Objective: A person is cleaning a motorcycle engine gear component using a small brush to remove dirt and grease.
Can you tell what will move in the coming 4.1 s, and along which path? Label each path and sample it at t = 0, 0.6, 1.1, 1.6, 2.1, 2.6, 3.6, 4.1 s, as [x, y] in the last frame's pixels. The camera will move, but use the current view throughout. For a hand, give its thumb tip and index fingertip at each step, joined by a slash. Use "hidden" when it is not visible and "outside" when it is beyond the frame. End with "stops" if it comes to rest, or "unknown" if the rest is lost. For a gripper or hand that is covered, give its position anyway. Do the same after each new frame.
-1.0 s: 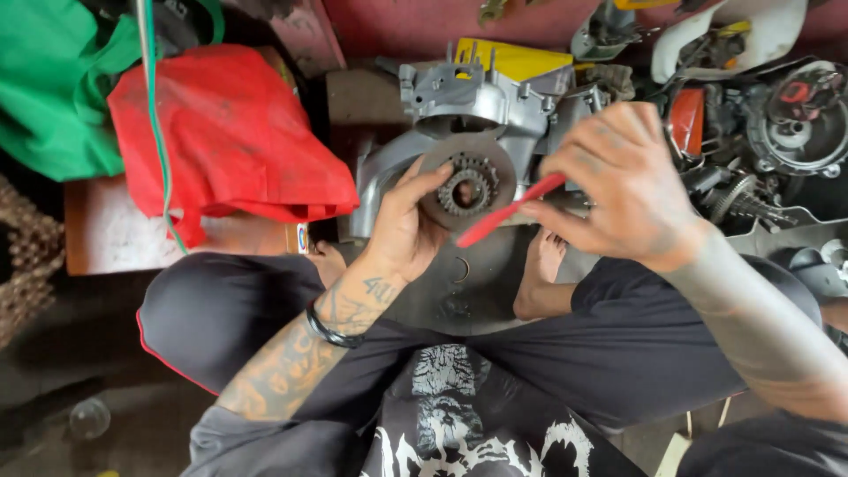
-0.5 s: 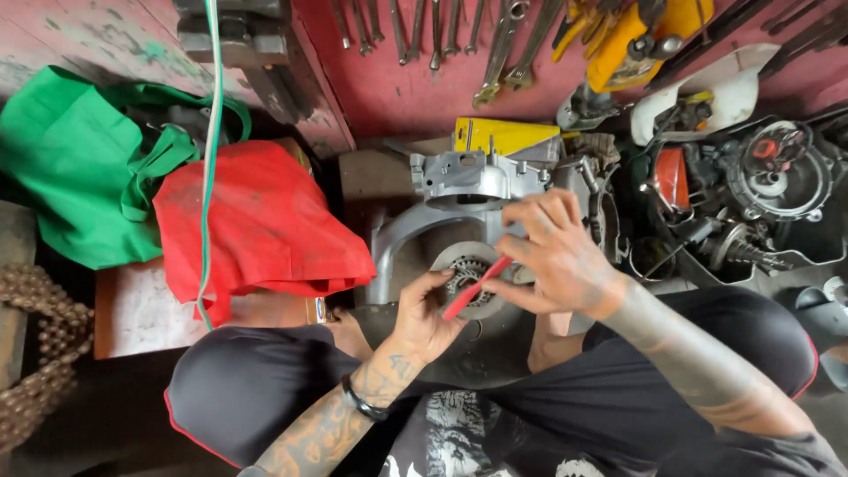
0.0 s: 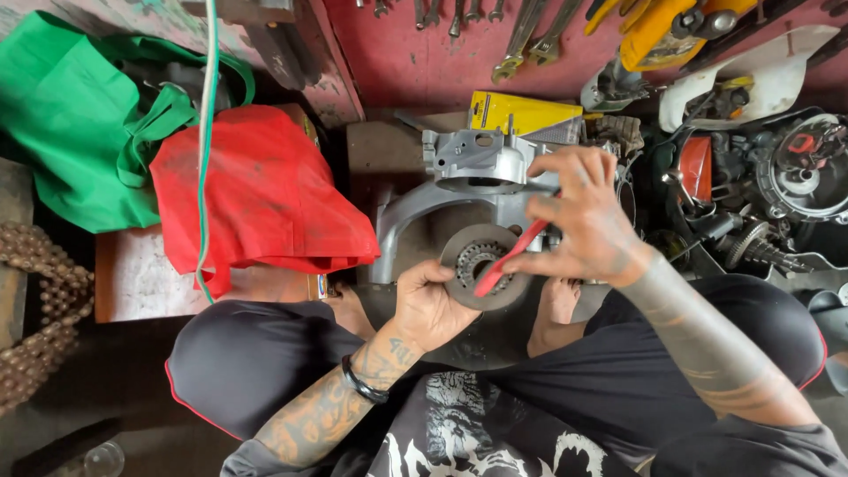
round metal gear with disc plate: [484, 266] [486, 273] [479, 274] [474, 274] [466, 270] stops
red toothbrush: [517, 250] [526, 263] [519, 255] [553, 201] [507, 275] [528, 225] [533, 224] [521, 254]
left hand: [451, 269]/[479, 239] [452, 266]/[489, 221] [449, 247]/[486, 224] [441, 246]/[477, 223] [428, 242]/[469, 219] [433, 249]/[477, 229] [433, 243]/[474, 225] [431, 240]/[470, 223]
right hand: [493, 266]/[540, 221] [505, 273]/[548, 233] [510, 257]/[550, 230] [520, 215]/[570, 201] [486, 269]/[536, 245] [506, 241]/[551, 223] [513, 237]/[557, 224] [507, 255]/[554, 234]

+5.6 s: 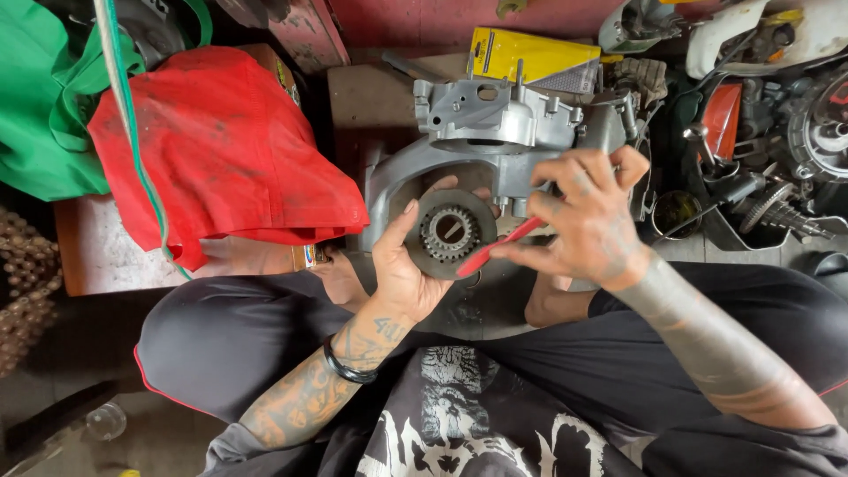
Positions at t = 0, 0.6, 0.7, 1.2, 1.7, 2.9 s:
round metal gear with disc plate: [450, 233] [418, 219] [417, 222] [427, 223] [424, 221] [456, 247]
red toothbrush: [511, 238] [450, 256] [449, 266] [512, 219] [511, 200] [506, 196]
left hand: [413, 204]/[450, 181] [383, 217]/[399, 176] [386, 226]/[396, 180] [349, 208]/[424, 180] [347, 207]/[421, 177] [397, 205]/[465, 208]
right hand: [491, 239]/[549, 208] [469, 261]/[466, 262] [467, 270]/[459, 275] [526, 216]/[525, 212] [534, 201]/[526, 198] [527, 195]/[525, 179]

